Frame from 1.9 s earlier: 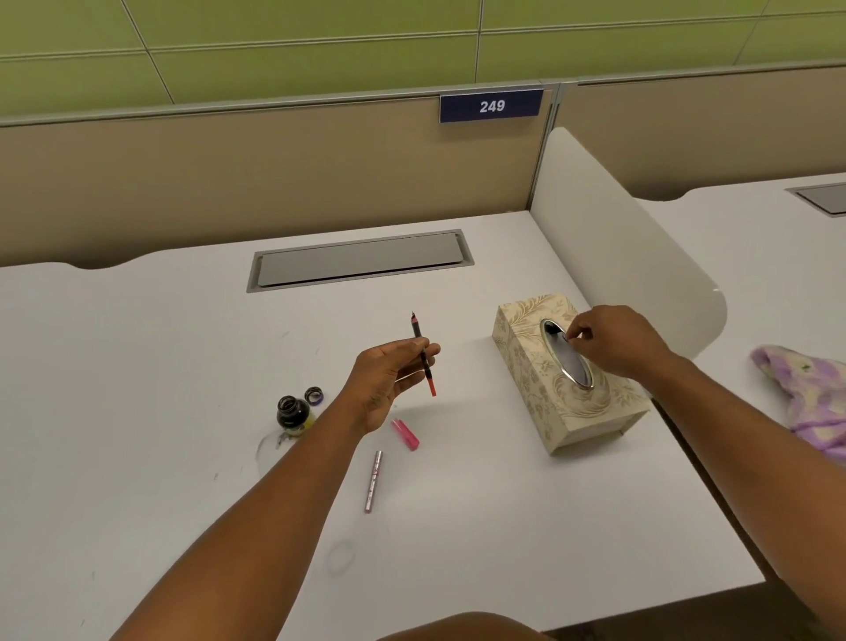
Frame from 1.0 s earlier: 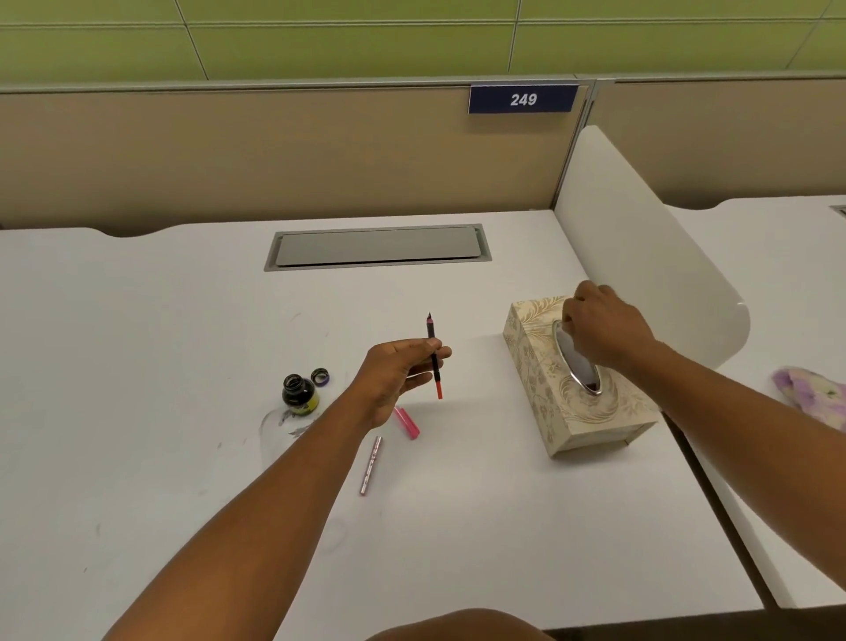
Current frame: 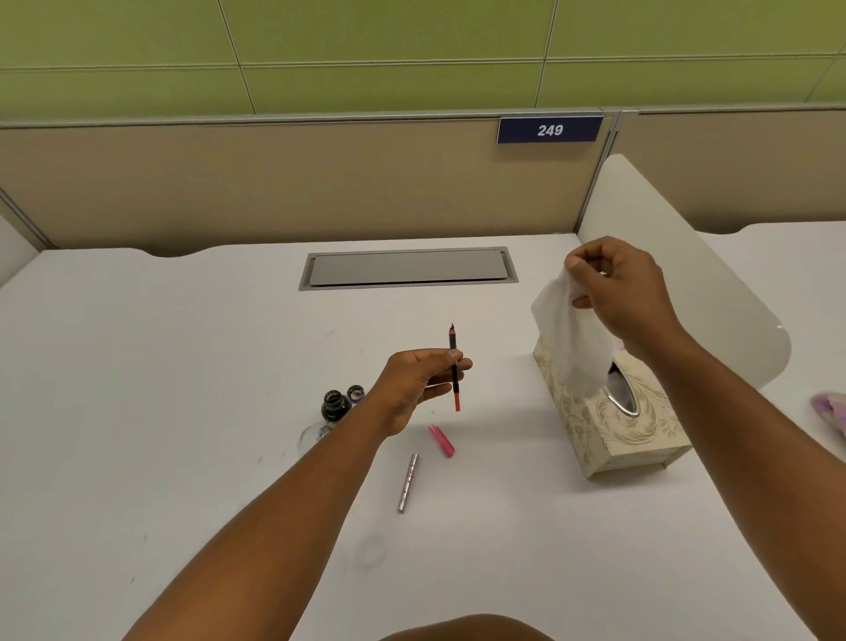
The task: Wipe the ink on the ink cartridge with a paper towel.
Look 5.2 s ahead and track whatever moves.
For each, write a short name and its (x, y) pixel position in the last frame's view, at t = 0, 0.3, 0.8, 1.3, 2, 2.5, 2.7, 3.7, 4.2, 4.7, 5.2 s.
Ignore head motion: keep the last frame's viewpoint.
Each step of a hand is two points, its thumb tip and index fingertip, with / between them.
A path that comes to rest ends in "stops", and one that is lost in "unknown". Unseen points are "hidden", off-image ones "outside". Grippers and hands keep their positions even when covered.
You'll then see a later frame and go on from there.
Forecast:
black and red ink cartridge with nib: (455, 369) (443, 364) (408, 348) (404, 365) (376, 351) (383, 350) (382, 350) (382, 368) (381, 380) (376, 385) (383, 388)
white paper towel: (572, 330) (487, 286) (414, 284) (385, 313) (423, 328) (398, 327) (397, 327) (394, 335) (388, 342) stops
left hand: (455, 355)/(462, 358) (444, 348)/(452, 353) (405, 332)/(415, 334) (402, 337)/(409, 340) (374, 337)/(383, 342) (382, 339)/(389, 341) (379, 336)/(389, 338) (386, 351)/(394, 361) (387, 361)/(394, 365) (381, 365)/(389, 369) (386, 374)/(398, 384)
right hand: (574, 259)/(567, 263) (543, 232)/(537, 234) (458, 267)/(451, 269) (407, 331)/(405, 312) (436, 325)/(436, 328) (406, 331)/(402, 320) (407, 343)/(398, 331) (412, 317)/(393, 327) (393, 339)/(387, 345) (382, 336)/(378, 350) (398, 350)/(384, 350)

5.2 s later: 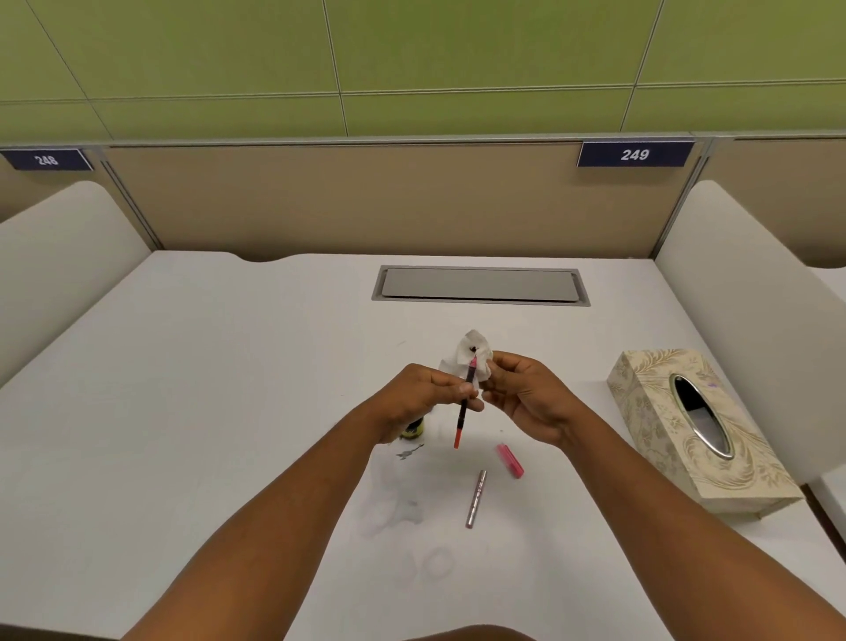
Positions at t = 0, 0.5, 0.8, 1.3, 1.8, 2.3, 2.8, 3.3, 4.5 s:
black and red ink cartridge with nib: (465, 402) (467, 412) (464, 411) (460, 398) (454, 416) (450, 430) (440, 420) (444, 421) (435, 412)
white paper towel: (468, 357) (463, 364) (462, 362) (461, 354) (459, 369) (463, 368) (444, 379) (447, 374) (451, 361)
left hand: (469, 388)/(479, 399) (469, 392)/(481, 398) (467, 389)/(477, 398) (462, 380)/(478, 387) (459, 395)/(472, 403) (456, 414)/(467, 423) (447, 400)/(462, 410) (448, 404)/(464, 413) (443, 396)/(445, 402)
right hand: (482, 366)/(468, 364) (471, 360)/(460, 372) (470, 360)/(463, 371) (470, 353)/(459, 364) (461, 367)/(459, 376) (468, 364)/(468, 364) (454, 384)/(439, 376) (457, 382)/(442, 375) (470, 354)/(457, 347)

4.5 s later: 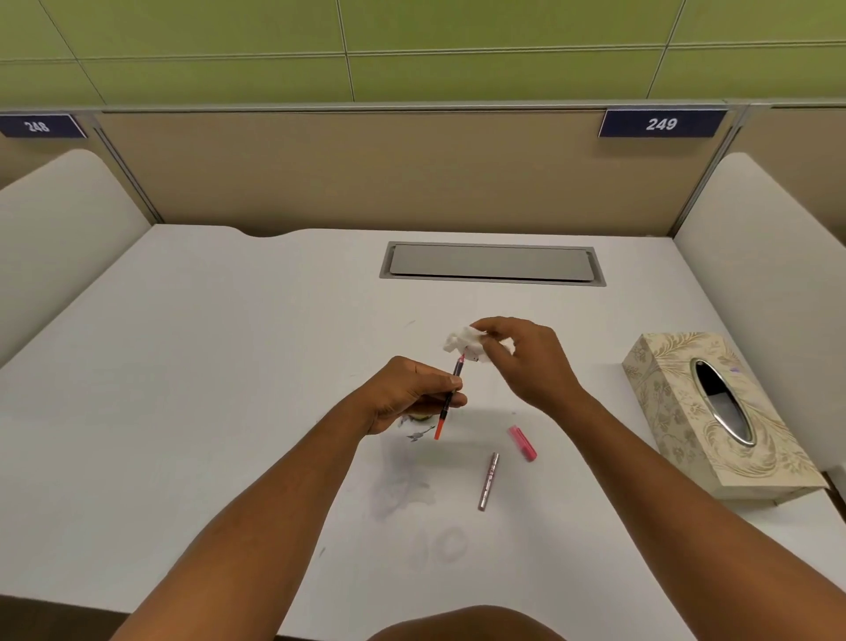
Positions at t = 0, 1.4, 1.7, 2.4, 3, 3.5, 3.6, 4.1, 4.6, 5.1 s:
black and red ink cartridge with nib: (449, 395) (450, 435) (450, 421) (452, 409) (448, 401) (457, 396) (455, 390) (466, 408) (482, 390) (461, 392)
white paper towel: (467, 344) (475, 405) (500, 370) (477, 382) (490, 383) (503, 388) (502, 389) (504, 371) (493, 371) (457, 367)
left hand: (458, 380)/(460, 386) (467, 423)/(467, 426) (461, 414)/(462, 417) (464, 390)/(467, 395) (457, 388)/(459, 392) (462, 382)/(466, 387) (455, 378)/(462, 380) (464, 394)/(477, 392) (479, 374)/(490, 366) (457, 374)/(473, 368)
right hand: (487, 337)/(473, 329) (476, 388)/(475, 393) (499, 363)/(495, 374) (471, 364)/(460, 371) (490, 367)/(479, 370) (498, 368)/(489, 379) (496, 370)/(486, 379) (483, 359)/(472, 357) (460, 362)/(446, 366) (430, 363)/(432, 376)

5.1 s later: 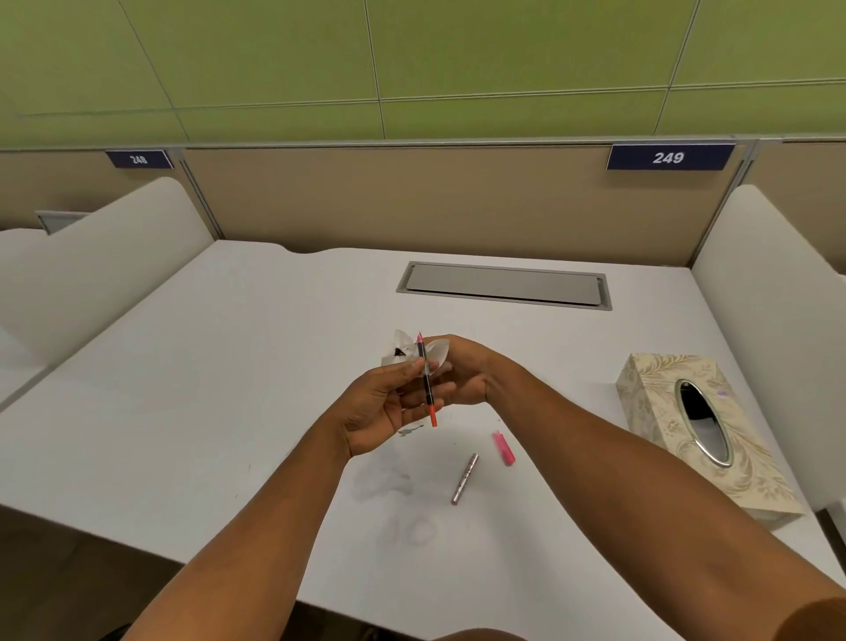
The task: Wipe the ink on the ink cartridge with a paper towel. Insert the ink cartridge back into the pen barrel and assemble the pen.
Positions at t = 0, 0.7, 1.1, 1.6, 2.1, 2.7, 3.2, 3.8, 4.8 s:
black and red ink cartridge with nib: (427, 379) (414, 362) (419, 341) (420, 327) (423, 322) (437, 334) (452, 332) (448, 333) (448, 340)
silver-pink pen barrel: (465, 478) (465, 478) (464, 469) (444, 383) (445, 377) (451, 377) (460, 366) (460, 366) (466, 378)
white paper towel: (415, 352) (392, 303) stops
left hand: (422, 362)/(442, 361) (409, 352)/(424, 352) (414, 330)/(429, 332) (413, 315)/(429, 316) (414, 309)/(430, 309) (430, 321)/(443, 324) (449, 340)/(464, 342) (449, 340)/(459, 341) (451, 350)/(461, 355)
right hand: (409, 356)/(408, 367) (457, 445)/(481, 467) (459, 471)/(469, 482) (436, 389)/(442, 399) (439, 381)/(448, 388) (446, 381)/(454, 390) (460, 372)/(462, 384) (461, 375)/(463, 385) (472, 372)/(464, 387)

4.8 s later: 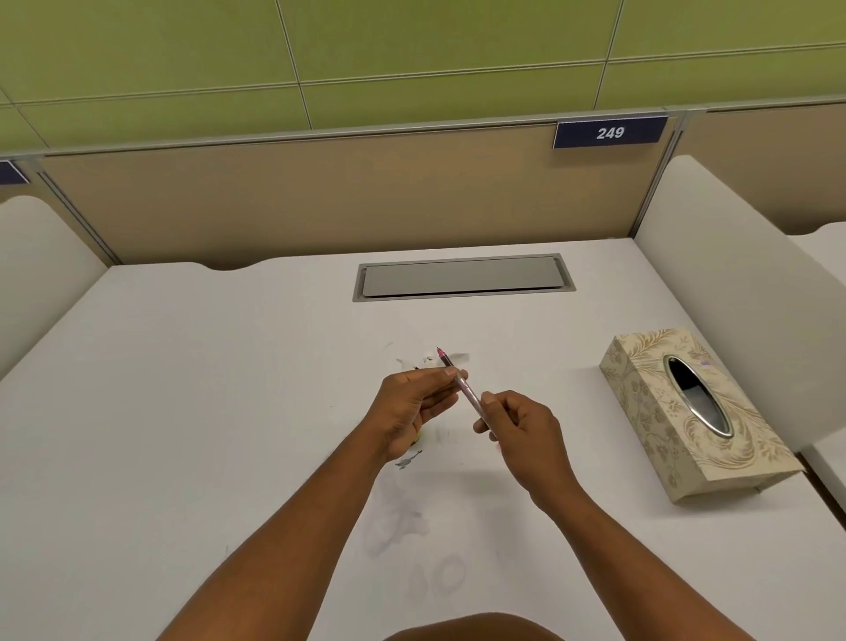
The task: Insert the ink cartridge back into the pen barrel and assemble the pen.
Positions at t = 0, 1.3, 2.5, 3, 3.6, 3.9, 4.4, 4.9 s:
black and red ink cartridge with nib: (447, 361) (454, 366) (470, 377) (467, 382) (468, 385) (474, 387) (480, 383) (479, 380)
silver-pink pen barrel: (473, 399) (474, 400) (500, 411) (495, 419) (496, 422) (501, 425) (511, 420) (503, 415)
left hand: (452, 371)/(462, 374) (454, 370)/(465, 372) (471, 378)/(481, 377) (468, 384)/(476, 381) (473, 386)/(480, 388) (475, 388)/(483, 389) (482, 384)/(492, 386) (480, 382)/(489, 381)
right hand: (484, 395)/(477, 412) (478, 413)/(481, 415) (519, 417)/(508, 438) (515, 430)/(500, 444) (512, 436)/(504, 445) (507, 442)/(510, 438) (513, 433)/(515, 430) (503, 426)/(506, 425)

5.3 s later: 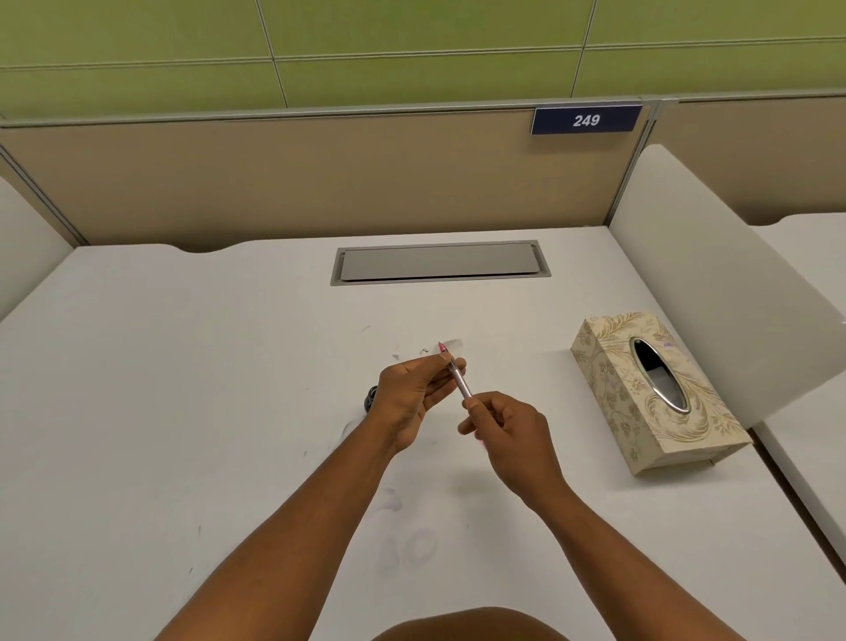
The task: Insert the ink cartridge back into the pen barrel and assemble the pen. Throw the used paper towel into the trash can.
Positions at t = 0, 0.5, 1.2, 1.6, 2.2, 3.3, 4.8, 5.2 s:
black and red ink cartridge with nib: (448, 357) (448, 359) (461, 411) (457, 435) (458, 440) stops
silver-pink pen barrel: (464, 387) (462, 390) (471, 442) (466, 463) (463, 472) (457, 482) stops
white paper towel: (428, 350) (428, 350) (428, 350) (428, 350) (428, 350) (428, 350) (283, 415) (102, 541)
left hand: (448, 358)/(457, 357) (448, 361)/(458, 362) (419, 368)/(424, 368) (405, 369)/(410, 367) (405, 369)/(414, 375) (408, 384)/(421, 404) (236, 469)/(260, 455) (53, 609)/(88, 583)
right hand: (472, 398)/(463, 410) (473, 404)/(460, 414) (473, 455)/(475, 458) (472, 475)/(474, 483) (464, 480)/(474, 483) (473, 422)/(467, 436) (301, 410)/(295, 418) (111, 532)/(118, 543)

